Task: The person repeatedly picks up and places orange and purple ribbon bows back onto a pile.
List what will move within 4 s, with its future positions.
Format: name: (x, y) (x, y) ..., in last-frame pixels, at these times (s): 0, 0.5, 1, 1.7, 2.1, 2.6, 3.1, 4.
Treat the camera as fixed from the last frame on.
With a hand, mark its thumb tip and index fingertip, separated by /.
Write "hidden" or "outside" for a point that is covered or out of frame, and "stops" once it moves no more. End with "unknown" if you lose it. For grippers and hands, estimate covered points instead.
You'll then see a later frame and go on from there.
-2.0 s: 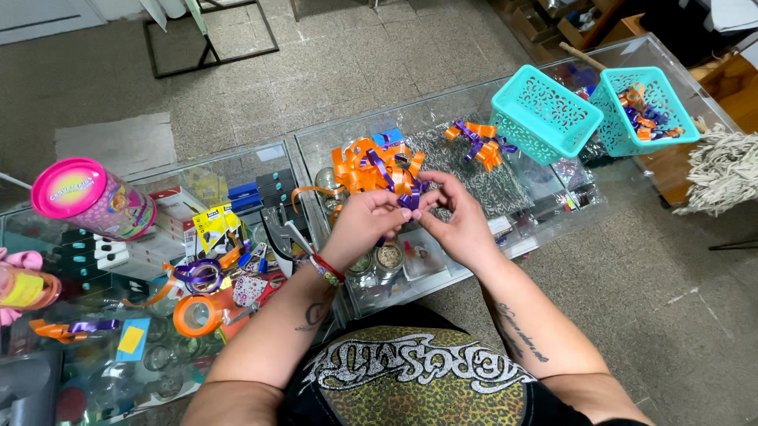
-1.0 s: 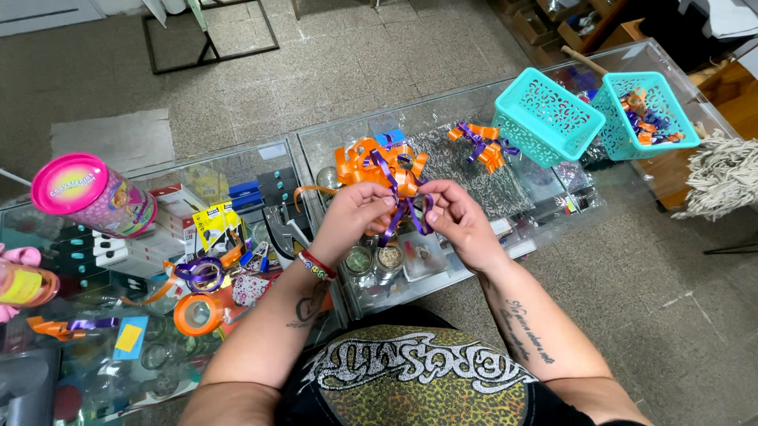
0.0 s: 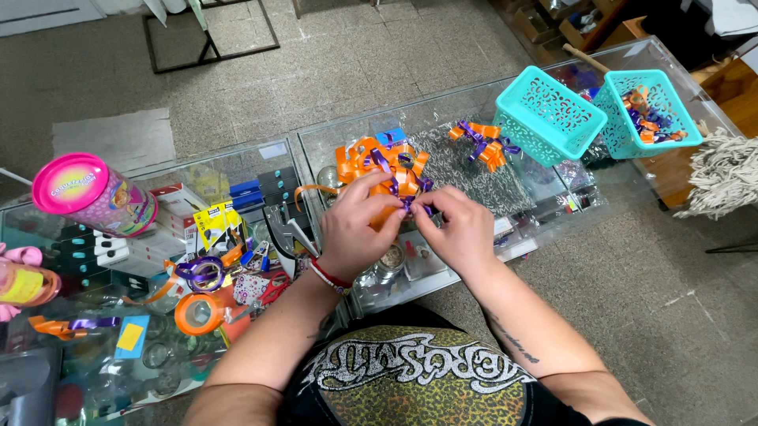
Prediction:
long purple ribbon strip: (407, 207) (404, 208) (403, 212) (415, 215) (421, 206) (420, 206) (421, 205) (426, 256)
left hand: (401, 209)/(400, 204) (399, 214)/(396, 212) (400, 210)/(400, 213) (406, 213)/(405, 220) (407, 209)/(404, 200) (402, 213)/(403, 211) stops

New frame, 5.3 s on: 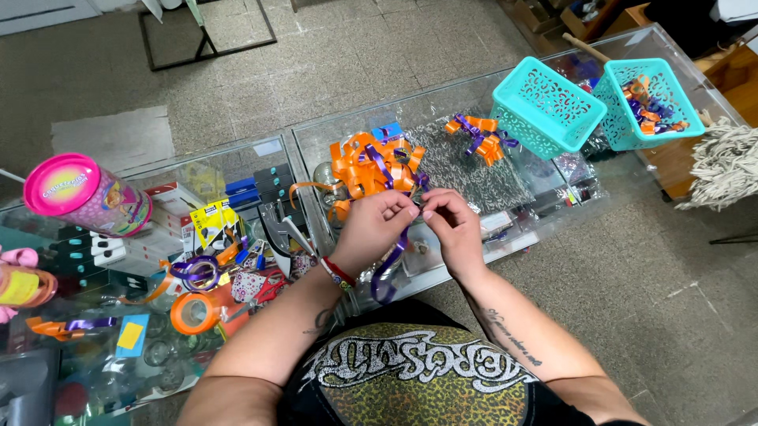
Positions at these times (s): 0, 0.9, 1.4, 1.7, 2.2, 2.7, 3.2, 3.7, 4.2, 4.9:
long purple ribbon strip: (392, 258) (403, 232) (421, 213) (458, 250) stops
curled purple ribbon strip: (378, 161) (378, 161) (391, 167) (421, 183) (453, 186) (462, 194) (459, 178) (465, 178) (461, 183) (476, 189)
left hand: (413, 211)/(416, 213) (411, 182)/(413, 185) (377, 161)/(381, 152) (415, 181)/(418, 172) (448, 188)/(450, 189) (450, 186)/(452, 188) (454, 184)/(449, 175) (451, 184)/(450, 181) (448, 188)/(449, 189) (457, 194)/(458, 195)
right hand: (425, 210)/(426, 211) (469, 192)/(470, 192) (472, 168)/(466, 150) (468, 158)/(462, 153) (480, 186)/(475, 181) (467, 182)/(468, 176) (462, 184)/(459, 177) (466, 188)/(467, 191) (488, 176)/(459, 168) (472, 175)/(470, 169)

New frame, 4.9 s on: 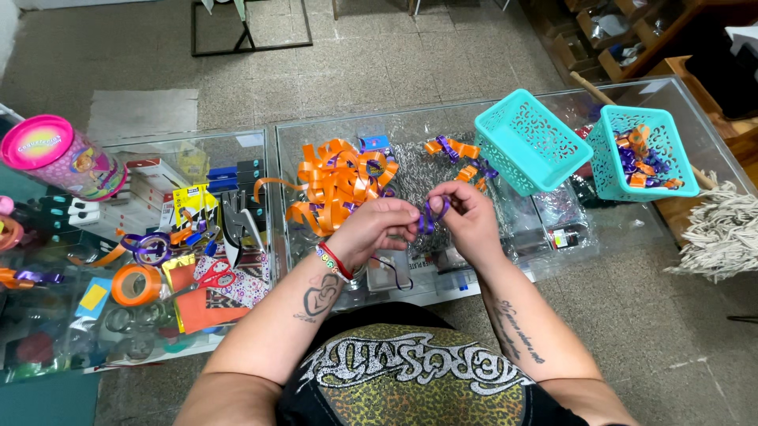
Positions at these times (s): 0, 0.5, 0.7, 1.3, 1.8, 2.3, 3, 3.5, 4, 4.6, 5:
curled purple ribbon strip: (430, 213) (449, 200) (432, 210) (426, 205) (430, 216) (435, 218) (414, 203) (445, 212) (441, 216) (432, 208) (409, 233)
left hand: (416, 215)/(420, 217) (415, 222)/(419, 223) (413, 215)/(411, 205) (410, 208)/(412, 200) (404, 214)/(401, 215) (413, 214)/(408, 215) (409, 205)/(411, 199) (414, 213)/(416, 211) (422, 215)/(423, 207) (403, 208)/(405, 205) (386, 211)/(388, 214)
right hand: (432, 199)/(432, 192) (470, 175)/(465, 174) (445, 193)/(442, 192) (418, 210)/(419, 209) (414, 215)/(418, 213) (419, 216)/(422, 214) (438, 197)/(439, 181) (421, 212)/(421, 208) (427, 211)/(430, 210) (461, 197)/(457, 197) (487, 196)/(484, 188)

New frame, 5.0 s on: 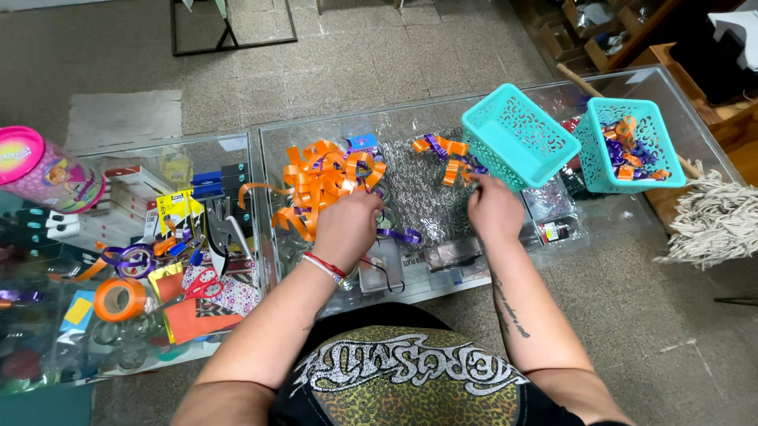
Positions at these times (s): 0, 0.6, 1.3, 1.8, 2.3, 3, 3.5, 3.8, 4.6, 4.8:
curled purple ribbon strip: (398, 234) (376, 228) stops
curled orange ribbon strip: (451, 173) (420, 188) (394, 207) (392, 207) (396, 206) (425, 191) (398, 215) (396, 214) (395, 209) (389, 197)
left hand: (374, 213)/(377, 216) (391, 199)/(394, 182) (396, 198)/(396, 191) (398, 197)/(392, 196) (395, 201)/(391, 196) (388, 209)/(388, 202) (386, 203)/(385, 196) (387, 201)/(385, 195) (387, 209)/(379, 169) (386, 203)/(376, 171)
right hand: (476, 193)/(473, 185) (438, 178)/(429, 165) (397, 212)/(397, 194) (403, 207)/(398, 197) (414, 198)/(415, 201) (468, 159)/(459, 160) (389, 217)/(390, 206) (394, 212)/(395, 209) (407, 207)/(407, 201) (396, 208)/(399, 200)

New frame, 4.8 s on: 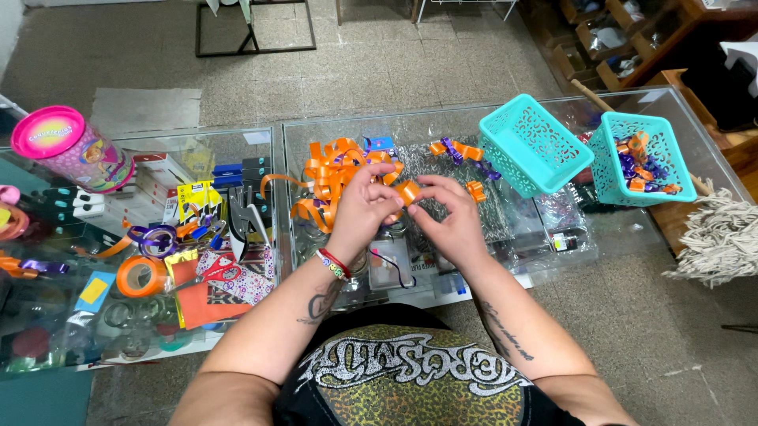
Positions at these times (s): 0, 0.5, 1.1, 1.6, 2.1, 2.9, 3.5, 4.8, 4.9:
curled orange ribbon strip: (407, 193) (409, 191) (406, 201) (413, 201) (413, 204) (407, 200) (376, 193) hidden hidden
curled orange ribbon strip: (476, 191) (476, 191) (476, 191) (476, 191) (476, 191) (476, 191) (473, 190) (414, 202) (414, 206)
left hand: (402, 202)/(393, 171) (404, 206)/(400, 181) (408, 218)/(409, 211) (412, 210)/(411, 201) (411, 214)/(413, 205) (407, 201)/(410, 195) (372, 187)/(379, 182) (410, 199)/(416, 200) (411, 202)/(417, 203)
right hand: (411, 207)/(414, 199) (410, 209)/(409, 204) (410, 215)/(412, 218) (417, 209)/(415, 212) (415, 213)/(415, 216) (432, 207)/(431, 212) (471, 201)/(477, 184) (417, 214)/(419, 205) (418, 218)/(420, 208)

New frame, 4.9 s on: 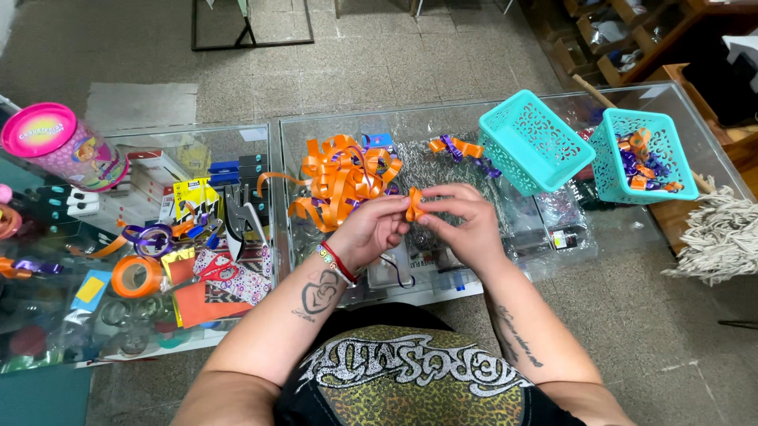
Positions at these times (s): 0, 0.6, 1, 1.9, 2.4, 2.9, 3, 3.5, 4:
curled orange ribbon strip: (413, 205) (410, 207) (421, 211) (406, 218) (431, 186) (437, 184) (439, 187) (420, 201) (418, 214)
left hand: (410, 200)/(416, 201) (408, 199)/(410, 197) (411, 211)/(414, 208) (403, 198)/(408, 196) (404, 200)/(411, 199) (405, 188)/(408, 172) (404, 187)/(410, 166) (387, 197)/(388, 163) (390, 206)/(386, 190)
right hand: (417, 218)/(420, 207) (421, 213)/(421, 213) (458, 190)/(452, 192) (410, 211)/(408, 207) (456, 168)/(454, 171) (408, 196)/(418, 173) (411, 187)/(416, 177) (401, 206)/(407, 201) (405, 207)/(406, 204)

